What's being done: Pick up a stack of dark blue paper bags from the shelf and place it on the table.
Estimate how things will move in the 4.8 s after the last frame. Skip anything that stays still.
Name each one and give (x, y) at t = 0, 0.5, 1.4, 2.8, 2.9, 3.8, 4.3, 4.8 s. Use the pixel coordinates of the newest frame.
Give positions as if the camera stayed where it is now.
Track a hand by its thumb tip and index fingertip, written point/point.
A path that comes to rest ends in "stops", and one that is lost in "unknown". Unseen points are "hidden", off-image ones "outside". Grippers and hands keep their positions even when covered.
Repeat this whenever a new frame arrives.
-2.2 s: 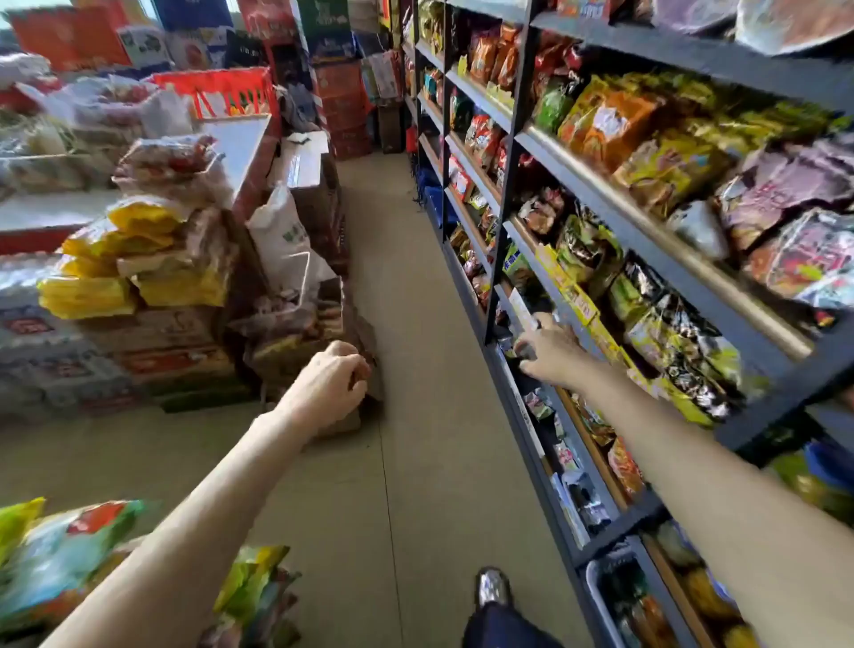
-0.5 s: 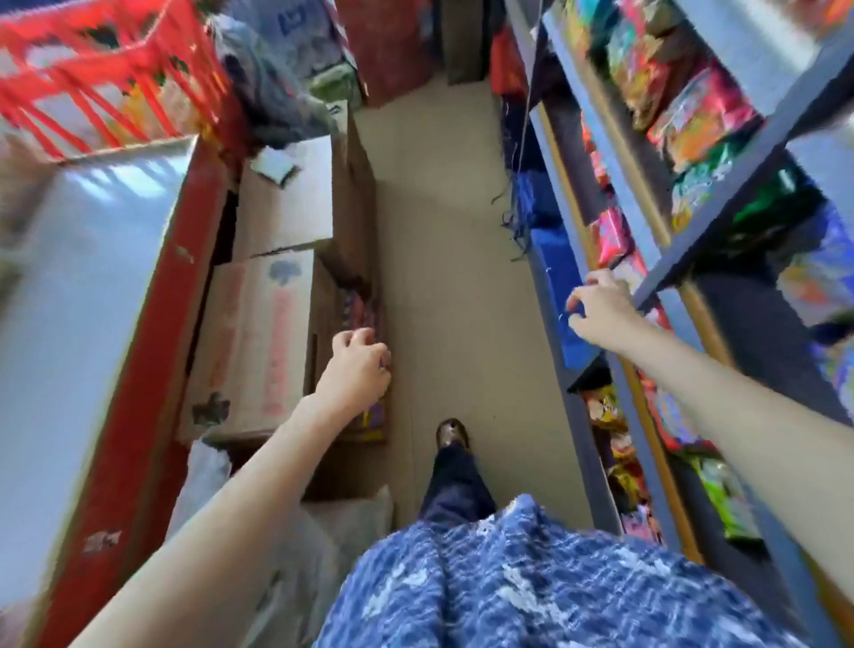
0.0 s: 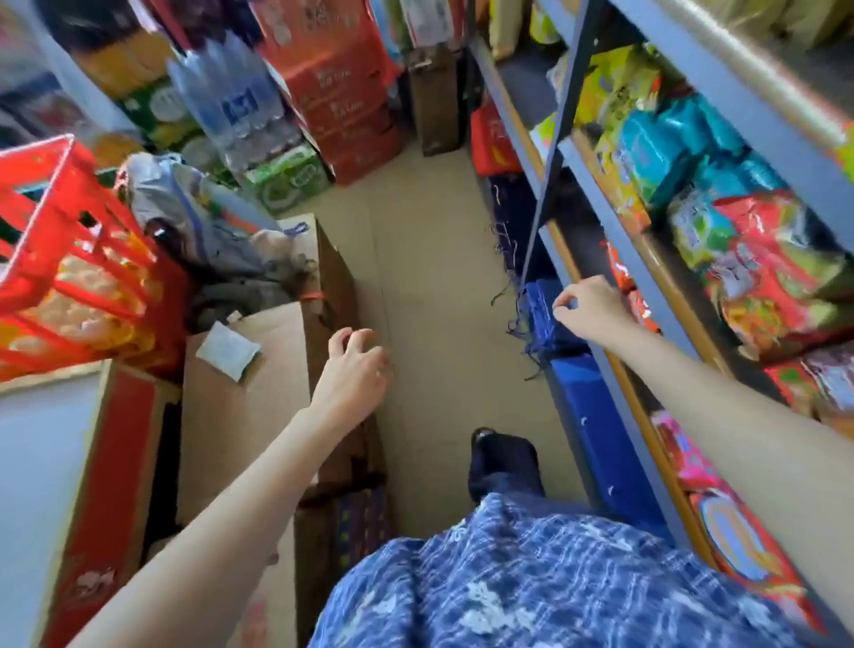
stack of dark blue paper bags: (515, 220) (515, 220) (515, 220) (515, 220) (518, 209) (489, 195) (486, 187) (487, 181)
left hand: (372, 364)/(383, 359) (329, 126)/(335, 137) (395, 16)/(398, 25) (485, 189)/(492, 190) (488, 188)/(495, 190) (484, 195)/(492, 196) (493, 181)/(495, 180) (488, 182)/(492, 180)
right hand: (558, 307)/(552, 311) (458, 109)/(462, 117) (451, 34)/(449, 40) (494, 229)/(514, 224) (500, 234)/(516, 227) (482, 235)/(484, 242) (488, 220)/(499, 229) (483, 213)/(498, 218)

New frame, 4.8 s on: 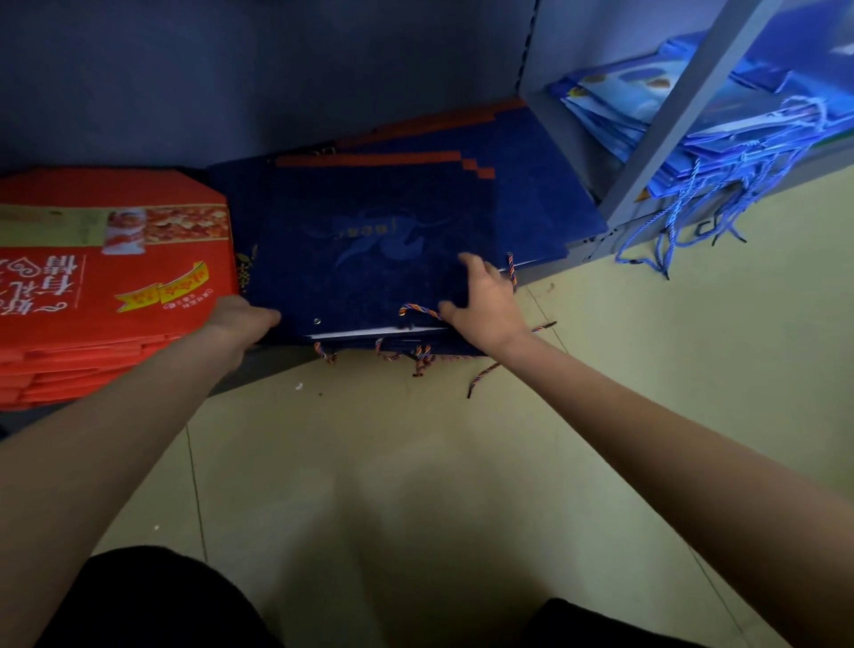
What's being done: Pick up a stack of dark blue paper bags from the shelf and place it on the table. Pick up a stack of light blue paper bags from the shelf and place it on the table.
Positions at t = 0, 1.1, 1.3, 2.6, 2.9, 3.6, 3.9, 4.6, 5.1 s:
stack of dark blue paper bags: (374, 251) (353, 234) (358, 232) hidden hidden hidden hidden hidden hidden
left hand: (275, 317)/(260, 312) (275, 295)/(237, 296) (273, 301)/(246, 300) unknown
right hand: (442, 302)/(463, 255) (478, 225)/(471, 214) (482, 230)/(476, 220) unknown

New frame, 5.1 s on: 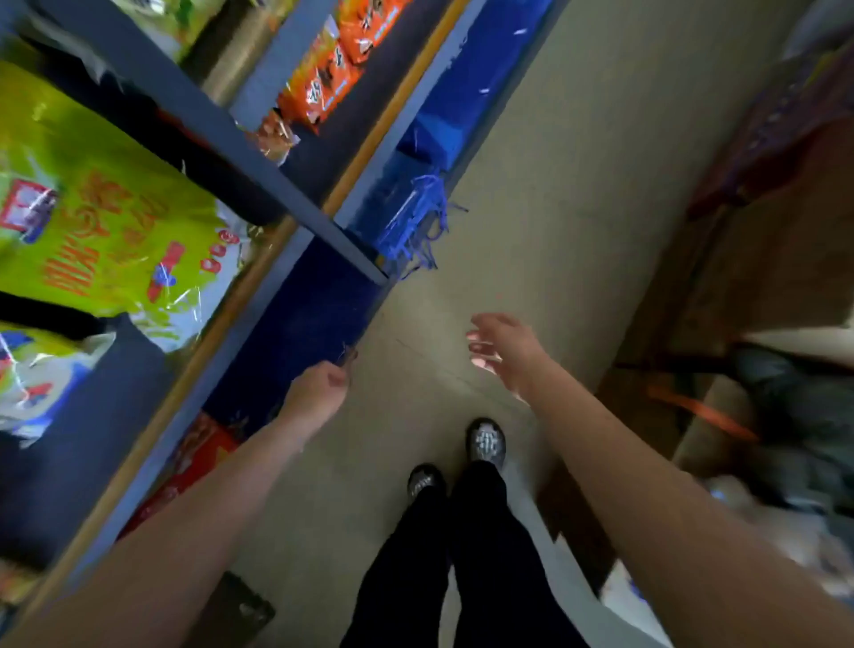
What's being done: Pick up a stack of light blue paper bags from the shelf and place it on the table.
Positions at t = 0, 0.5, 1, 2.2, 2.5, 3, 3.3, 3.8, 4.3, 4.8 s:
dark blue paper bag with red trim: (294, 327) (294, 327) (294, 327) (292, 318) (288, 312) (281, 304) (287, 314) stops
left hand: (341, 376)/(343, 380) (346, 360)/(344, 358) (356, 348)/(335, 349) (332, 366)/(319, 342) (300, 352)/(292, 347) (289, 346)/(282, 341) (319, 340)/(323, 338) (373, 284)/(377, 274) (386, 279)/(388, 266) (396, 251)/(384, 230)
right hand: (473, 320)/(474, 322) (406, 323)/(403, 319) (364, 328)/(359, 318) (385, 311)/(376, 304) (354, 312)/(342, 303) (347, 297)/(323, 283) (379, 298)/(364, 296) (406, 251)/(388, 218) (407, 199)/(402, 177) (436, 222)/(421, 193)

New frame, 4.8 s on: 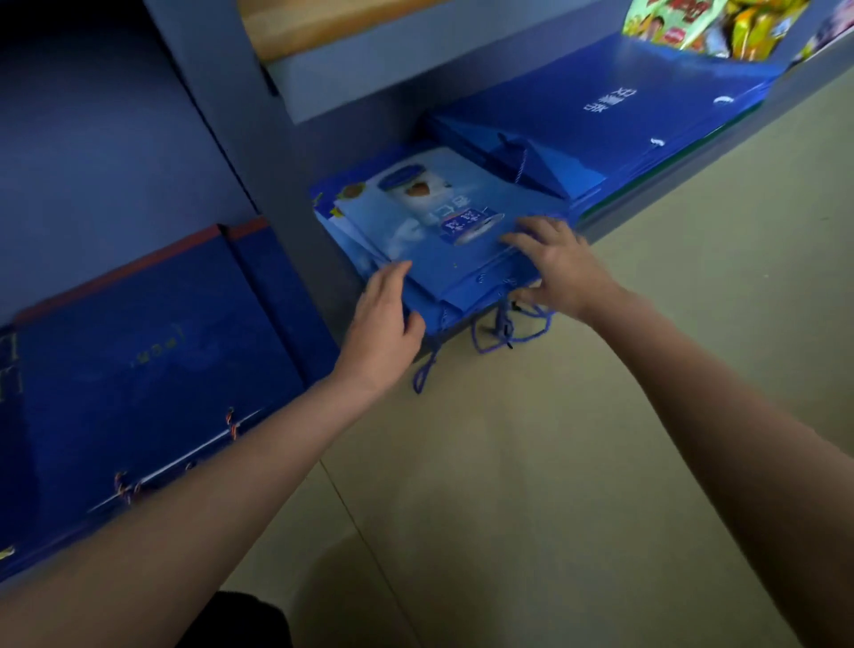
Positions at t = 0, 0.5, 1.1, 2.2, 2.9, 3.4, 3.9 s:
stack of light blue paper bags: (434, 227) (450, 218) (431, 214) (415, 209) (414, 178) (403, 186) (422, 164)
left hand: (415, 305)/(409, 253) (488, 299)/(467, 259) (419, 261)/(446, 208) (427, 250)/(427, 211) (432, 233)/(418, 182) (423, 221)/(449, 195) (399, 220)/(440, 169)
right hand: (511, 294)/(505, 231) (548, 273)/(551, 236) (540, 241)/(553, 220) (554, 254)/(563, 233) (519, 163)/(523, 139) (553, 221)/(550, 207) (548, 164)/(536, 142)

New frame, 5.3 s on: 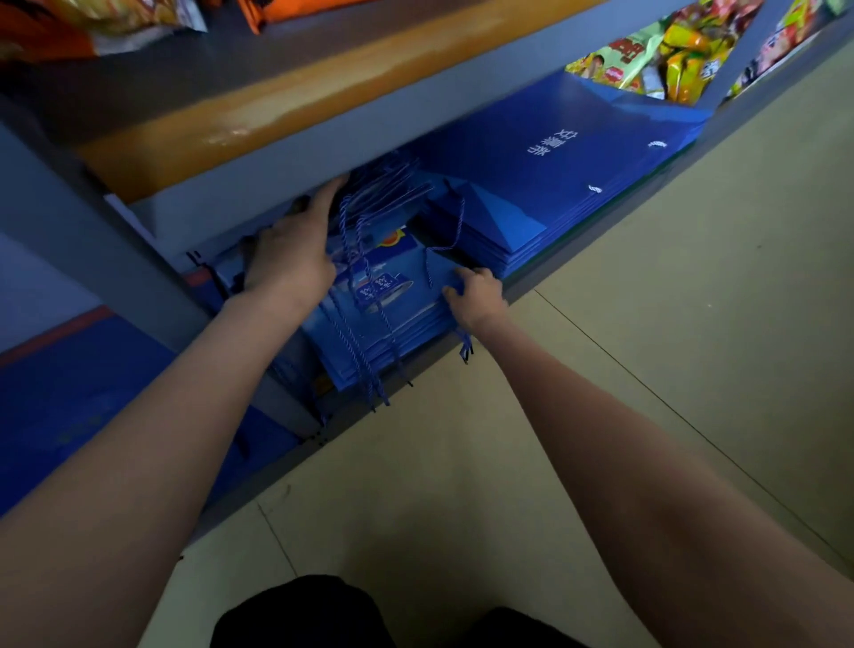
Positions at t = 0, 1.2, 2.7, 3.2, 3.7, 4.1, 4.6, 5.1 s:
stack of light blue paper bags: (347, 220) (399, 272) (848, 256) hidden hidden hidden hidden hidden
left hand: (316, 251)/(341, 162) (360, 312)/(421, 238) (698, 327)/(611, 292) unknown
right hand: (442, 288)/(457, 269) (519, 180)/(476, 226) outside unknown

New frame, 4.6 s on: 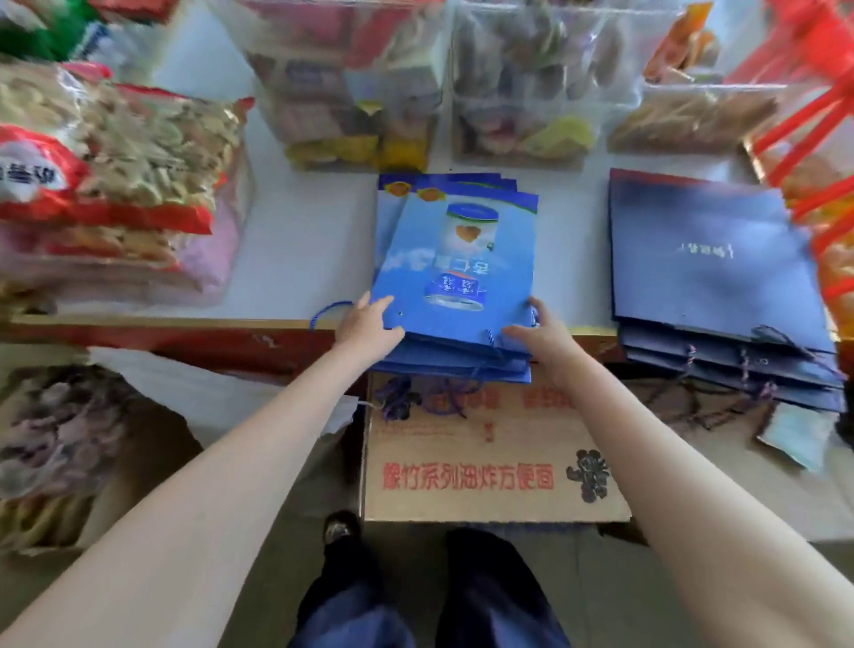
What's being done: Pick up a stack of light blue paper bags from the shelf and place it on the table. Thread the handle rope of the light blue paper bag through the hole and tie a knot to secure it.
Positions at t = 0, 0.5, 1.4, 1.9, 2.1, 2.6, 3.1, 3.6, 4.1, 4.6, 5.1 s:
stack of light blue paper bags: (454, 271) (426, 255) stops
single light blue paper bag: (460, 265) (429, 269) (704, 357) (759, 464) (738, 502) (653, 487) (627, 461) (588, 495) (604, 418) (666, 434) (668, 459)
blue handle rope: hidden hidden outside outside (844, 434) (717, 418) (754, 440) (704, 464) (799, 443) outside (790, 437)
left hand: (396, 326)/(386, 291) (369, 336)/(380, 296) (845, 301)/(841, 225) (810, 365)/(818, 361) (760, 370)/(841, 344) (668, 406)/(692, 394) (686, 377)/(683, 371) (606, 416)/(625, 410) (670, 357)/(723, 354) (722, 402)/(789, 400) (764, 370)/(812, 355)
right hand: (501, 334)/(518, 302) (481, 338)/(507, 316) outside outside outside/(847, 445) (730, 438)/(719, 429) (761, 460)/(753, 435) (715, 473)/(691, 440) (853, 463)/(850, 462) outside (801, 426)/(821, 428)

